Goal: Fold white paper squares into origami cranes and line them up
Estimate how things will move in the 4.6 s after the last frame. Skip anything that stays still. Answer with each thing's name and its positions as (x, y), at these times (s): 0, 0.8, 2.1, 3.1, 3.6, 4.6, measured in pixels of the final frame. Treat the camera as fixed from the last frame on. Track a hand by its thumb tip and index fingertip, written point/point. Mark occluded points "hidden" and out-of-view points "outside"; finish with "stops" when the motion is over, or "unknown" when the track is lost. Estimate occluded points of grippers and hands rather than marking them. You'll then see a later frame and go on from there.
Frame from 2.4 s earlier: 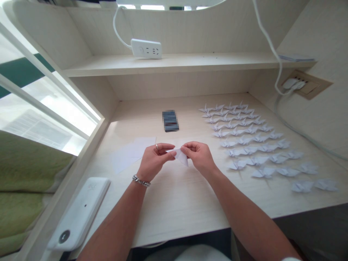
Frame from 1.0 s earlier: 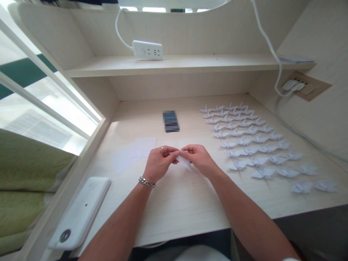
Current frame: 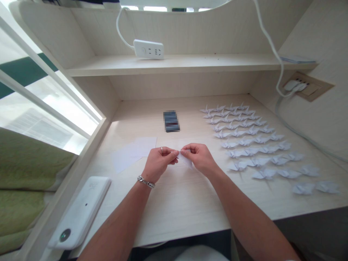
left hand: (181, 152)/(179, 156) (179, 152)/(178, 155) (176, 150)/(177, 153) (177, 151)/(177, 154) (178, 152)/(178, 155) (175, 146)/(175, 151)

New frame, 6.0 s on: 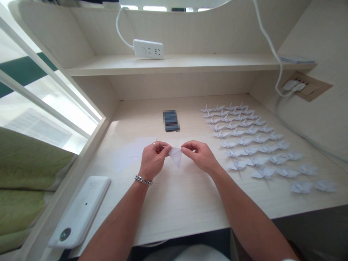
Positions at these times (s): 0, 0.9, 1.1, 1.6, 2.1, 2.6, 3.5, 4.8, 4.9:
folded white origami paper: (176, 155) (184, 153) (181, 152) (181, 152) (181, 157) (182, 159) (180, 155) (175, 156) (178, 157)
left hand: (171, 146)/(169, 148) (168, 150)/(168, 151) (181, 153)/(178, 157) (178, 153)/(181, 155) (179, 151)/(176, 153) (175, 146)/(174, 155) (178, 151)/(176, 153) (171, 148)/(169, 150) (173, 149)/(171, 151)
right hand: (184, 149)/(182, 149) (189, 147)/(189, 149) (186, 147)/(186, 149) (183, 146)/(183, 147) (182, 152)/(182, 147) (181, 152)/(181, 152) (181, 151)/(182, 147) (186, 151)/(185, 153) (184, 151)/(182, 152)

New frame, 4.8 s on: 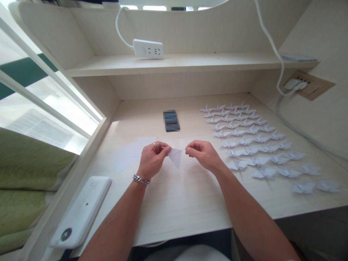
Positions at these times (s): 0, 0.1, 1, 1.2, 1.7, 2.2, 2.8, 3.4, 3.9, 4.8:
folded white origami paper: (175, 156) (178, 157) (185, 156) (185, 160) (181, 156) (180, 149) (180, 151) (180, 151) (180, 152) (179, 154)
left hand: (171, 148)/(169, 150) (173, 149)/(172, 151) (169, 151)/(170, 154) (175, 157)/(176, 161) (179, 152)/(177, 153) (183, 157)/(180, 146) (180, 155)/(178, 143) (178, 152)/(177, 142) (177, 151)/(177, 143) (178, 151)/(178, 148)
right hand: (186, 151)/(186, 153) (184, 151)/(183, 152) (189, 150)/(188, 152) (187, 152)/(186, 155) (182, 150)/(183, 147) (183, 146)/(183, 144) (182, 146)/(182, 145) (182, 146)/(182, 145) (181, 147)/(180, 145) (180, 146)/(179, 147)

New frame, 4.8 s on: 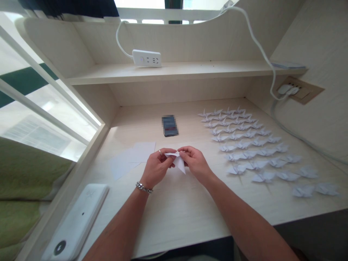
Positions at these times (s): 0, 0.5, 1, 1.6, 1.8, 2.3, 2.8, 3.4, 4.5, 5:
folded white origami paper: (178, 159) (177, 158) (174, 155) (175, 156) (175, 155) (174, 155) (173, 154) (173, 155) (176, 156) (188, 153)
left hand: (176, 156)/(177, 153) (173, 151)/(173, 148) (173, 152)/(173, 149) (172, 152)/(173, 148) (171, 151)/(174, 148) (174, 154)/(173, 148) (174, 156)/(172, 146) (170, 158)/(171, 150) (173, 157)/(175, 152) (173, 156)/(176, 147)
right hand: (178, 151)/(178, 152) (177, 154)/(174, 152) (176, 160)/(169, 155) (177, 159)/(170, 154) (177, 158)/(169, 154) (176, 158)/(168, 156) (174, 158)/(170, 149) (172, 164)/(172, 145) (180, 157)/(175, 146) (183, 154)/(180, 147)

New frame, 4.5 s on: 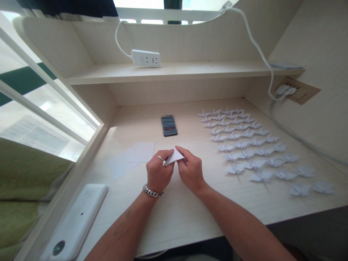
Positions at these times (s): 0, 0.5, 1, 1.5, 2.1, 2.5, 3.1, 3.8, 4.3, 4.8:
folded white origami paper: (175, 156) (187, 152) (183, 159) (181, 158) (175, 149) (177, 153) (175, 156) stops
left hand: (172, 157)/(174, 152) (173, 156)/(176, 147) (180, 156)/(178, 154) (179, 155)/(175, 155) (171, 149)/(167, 150) (175, 154)/(170, 149) (175, 156)/(174, 158) stops
right hand: (179, 157)/(174, 146) (183, 154)/(180, 147) (177, 158)/(177, 155) (177, 158)/(176, 155) (181, 151)/(180, 144) (179, 152)/(179, 147) (177, 155)/(176, 149) (181, 152)/(179, 151) stops

